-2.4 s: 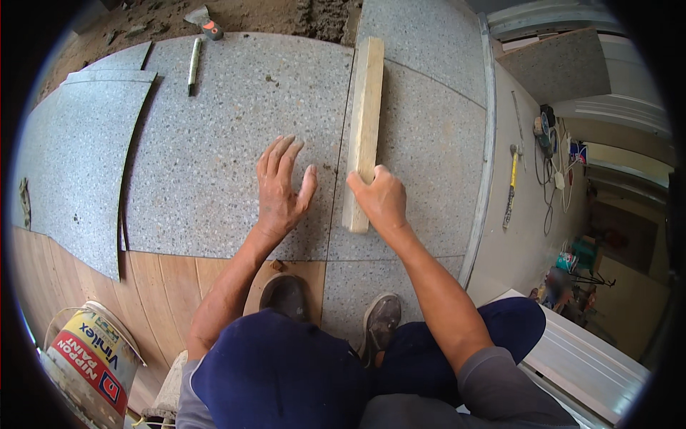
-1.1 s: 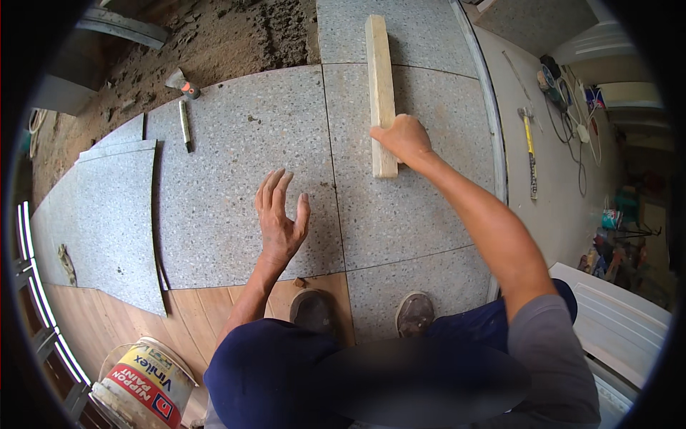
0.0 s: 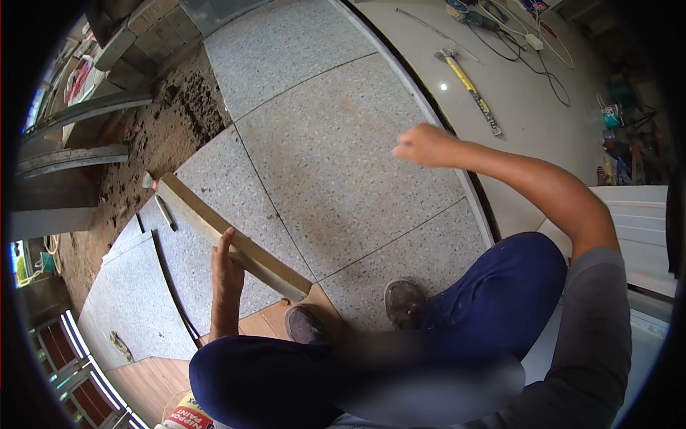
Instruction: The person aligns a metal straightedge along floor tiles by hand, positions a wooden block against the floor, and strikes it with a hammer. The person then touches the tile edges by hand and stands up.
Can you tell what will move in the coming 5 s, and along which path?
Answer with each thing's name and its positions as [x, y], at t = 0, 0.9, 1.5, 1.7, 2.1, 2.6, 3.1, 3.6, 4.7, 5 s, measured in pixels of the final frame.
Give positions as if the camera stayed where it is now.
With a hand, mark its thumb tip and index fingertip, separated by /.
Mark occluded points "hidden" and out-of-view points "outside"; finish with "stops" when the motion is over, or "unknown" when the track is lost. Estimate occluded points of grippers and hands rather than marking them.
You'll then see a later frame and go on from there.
wooden block: [228, 242] [236, 247] [235, 248] [234, 248] [239, 250] [238, 246] [239, 238] [240, 227] [239, 227] [231, 230]
long metal straightedge: [431, 116] [432, 121] [424, 113] [425, 114] [416, 109] [365, 135] [347, 133] [342, 128] [419, 119] [420, 117]
left hand: [235, 231]/[243, 230] [239, 238]/[241, 238] [241, 238]/[240, 237] [241, 240]/[239, 238] [243, 241]/[245, 238] [246, 240]/[245, 239] [248, 233]/[247, 231] [249, 226]/[248, 224] [248, 224]/[248, 222] [239, 222]/[231, 227]
right hand: [404, 155]/[421, 154] [444, 152]/[450, 152] [441, 147]/[452, 148] [438, 147]/[451, 145] [432, 147]/[441, 146] [395, 176]/[405, 171] [390, 183]/[405, 175] [412, 207]/[426, 203] [453, 179]/[464, 178] [451, 172]/[465, 173]

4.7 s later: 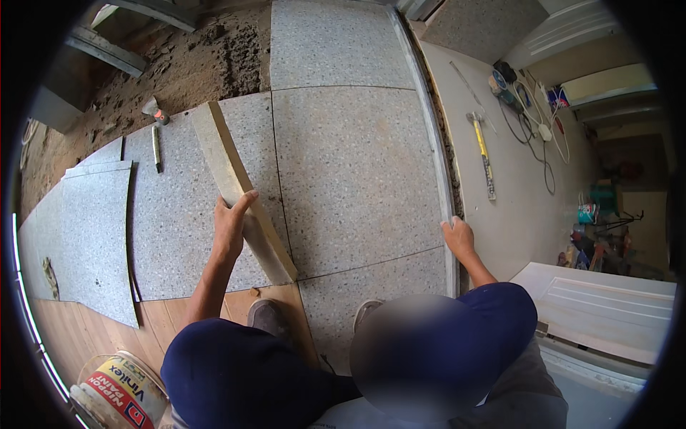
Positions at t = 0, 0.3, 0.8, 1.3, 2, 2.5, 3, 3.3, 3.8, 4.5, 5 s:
wooden block: [240, 193] [227, 193] [209, 200] [208, 210] [209, 206] [205, 211] [199, 200] [192, 194] [184, 158] [195, 150] [232, 145]
long metal straightedge: [439, 161] [442, 160] [444, 172] [444, 172] [456, 186] [466, 242] [472, 263] [471, 264] [505, 272] stops
yellow-handled hammer: [483, 151] [483, 151] [483, 151] [483, 151] [483, 151] [483, 151] [483, 151] [483, 151] [485, 155] [472, 154] [488, 168]
left hand: [255, 193]/[248, 191] [242, 188]/[225, 191] [222, 196]/[209, 197] [223, 211]/[202, 207] [225, 210]/[207, 204] [221, 212]/[203, 208] [216, 204]/[202, 198] [203, 197]/[193, 192] [201, 158]/[187, 157] [207, 203]/[199, 178] [242, 165]/[219, 164]
right hand: [445, 223]/[453, 226] [447, 217]/[456, 222] [490, 166]/[498, 165] [465, 147]/[471, 157] [446, 192]/[453, 193] [450, 234]/[455, 233] [446, 233]/[448, 234] [449, 271]/[450, 269] [479, 170]/[484, 171] [479, 155]/[478, 156] [483, 170]/[488, 171]

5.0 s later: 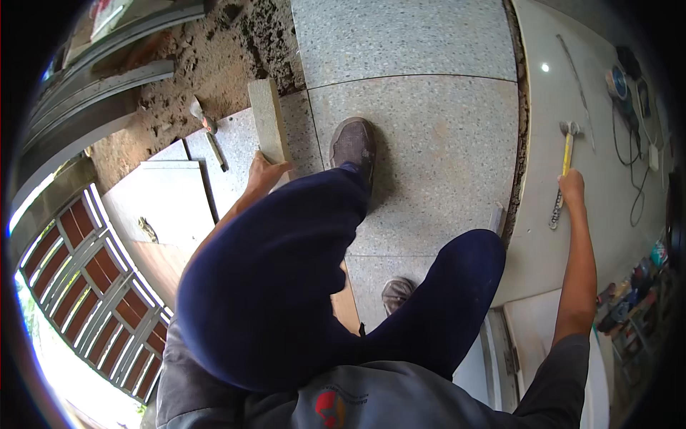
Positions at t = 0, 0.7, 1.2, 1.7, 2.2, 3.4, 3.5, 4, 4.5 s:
wooden block: [272, 145] [262, 149] [223, 122] [172, 8] outside outside outside outside outside
yellow-handled hammer: [565, 172] [563, 152] [569, 138] [591, 102] [381, 41] [255, 66] [253, 70] [259, 66] [257, 66]
left hand: [285, 168]/[266, 162] [276, 172]/[261, 165] [228, 133]/[217, 128] [187, 2]/outside outside outside outside outside outside
right hand: [557, 171]/[563, 174] [555, 178]/[558, 181] [557, 165]/[559, 168] [585, 97]/[590, 107] [373, 43]/[381, 46] [245, 60]/[251, 60] [245, 61]/[251, 62] [251, 57]/[256, 58] [250, 58]/[254, 59]

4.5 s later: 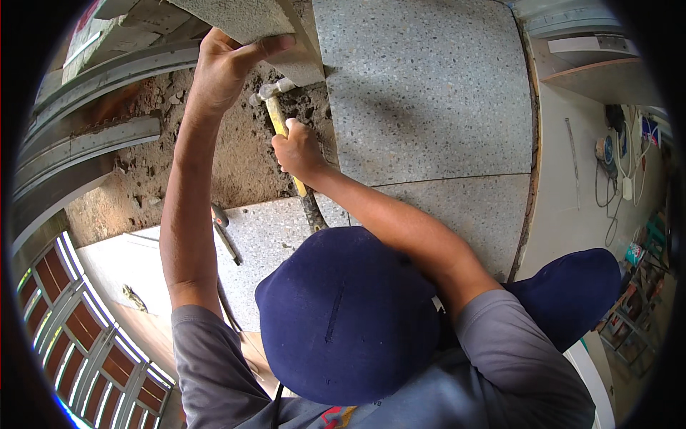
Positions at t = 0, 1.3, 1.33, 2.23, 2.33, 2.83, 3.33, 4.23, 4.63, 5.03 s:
wooden block: [259, 21] [252, 28] [250, 29] [262, 30] [257, 28] [261, 22] [260, 17] [264, 14] [263, 13] [273, 9]
yellow-handled hammer: [287, 148] [272, 146] [271, 147] [275, 149] [278, 149] [279, 151] [285, 166] [287, 158] [285, 160] [292, 161]
left hand: [288, 42]/[289, 32] [252, 42]/[254, 32] [249, 42]/[252, 31] [264, 40]/[259, 53] [257, 43]/[251, 58] [267, 32]/[268, 22] [284, 44]/[283, 27] [288, 46]/[288, 23] [286, 48]/[286, 26] [298, 41]/[298, 20]
right hand: [279, 137]/[283, 139] [265, 139]/[270, 141] [263, 139]/[268, 142] [265, 146]/[270, 150] [267, 145]/[272, 148] [271, 146]/[277, 148] [278, 157]/[282, 160] [279, 151]/[289, 159] [278, 154]/[288, 163] [286, 154]/[293, 162]

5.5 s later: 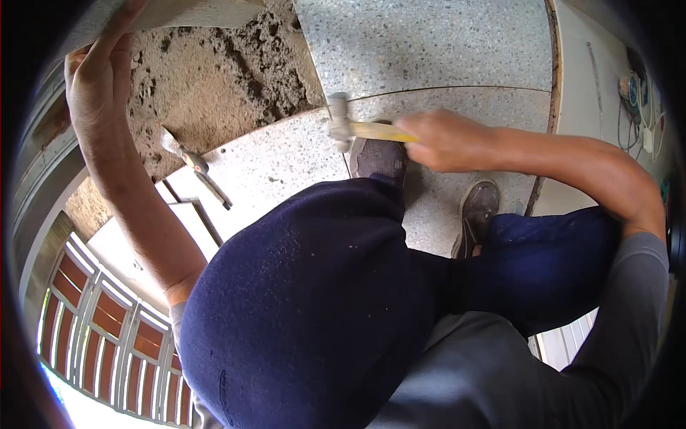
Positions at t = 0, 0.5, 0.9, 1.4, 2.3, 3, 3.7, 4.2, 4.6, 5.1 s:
wooden block: [166, 13] [161, 12] outside [573, 98] [612, 130] [620, 134] stops
yellow-handled hammer: [427, 137] [498, 124] [581, 129] [577, 151] [594, 127] stops
left hand: [121, 15]/outside [178, 4]/outside outside [548, 72]/[524, 60] [309, 65]/[302, 63] [295, 79]/[286, 80] [299, 82]/[291, 84] [295, 85]/[293, 93] [300, 85]/[297, 89] [304, 83]/[299, 88]
right hand: [416, 148]/[410, 138] [485, 128]/[482, 114] [571, 119]/[573, 111] [577, 145]/[582, 143] [589, 144]/[601, 141] [562, 69]/[558, 64] [541, 46]/[539, 49] [535, 41]/[533, 41] [545, 46]/[542, 49] [543, 46]/[540, 49]

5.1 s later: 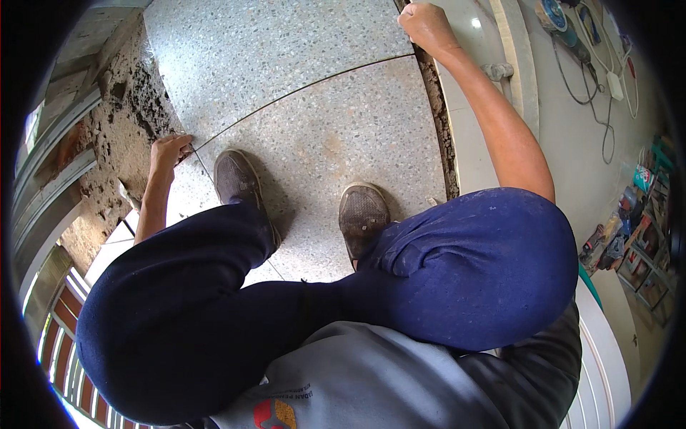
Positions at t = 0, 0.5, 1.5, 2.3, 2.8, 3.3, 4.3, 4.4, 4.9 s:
right hand: [405, 14]/[409, 19] outside outside outside outside outside outside outside outside

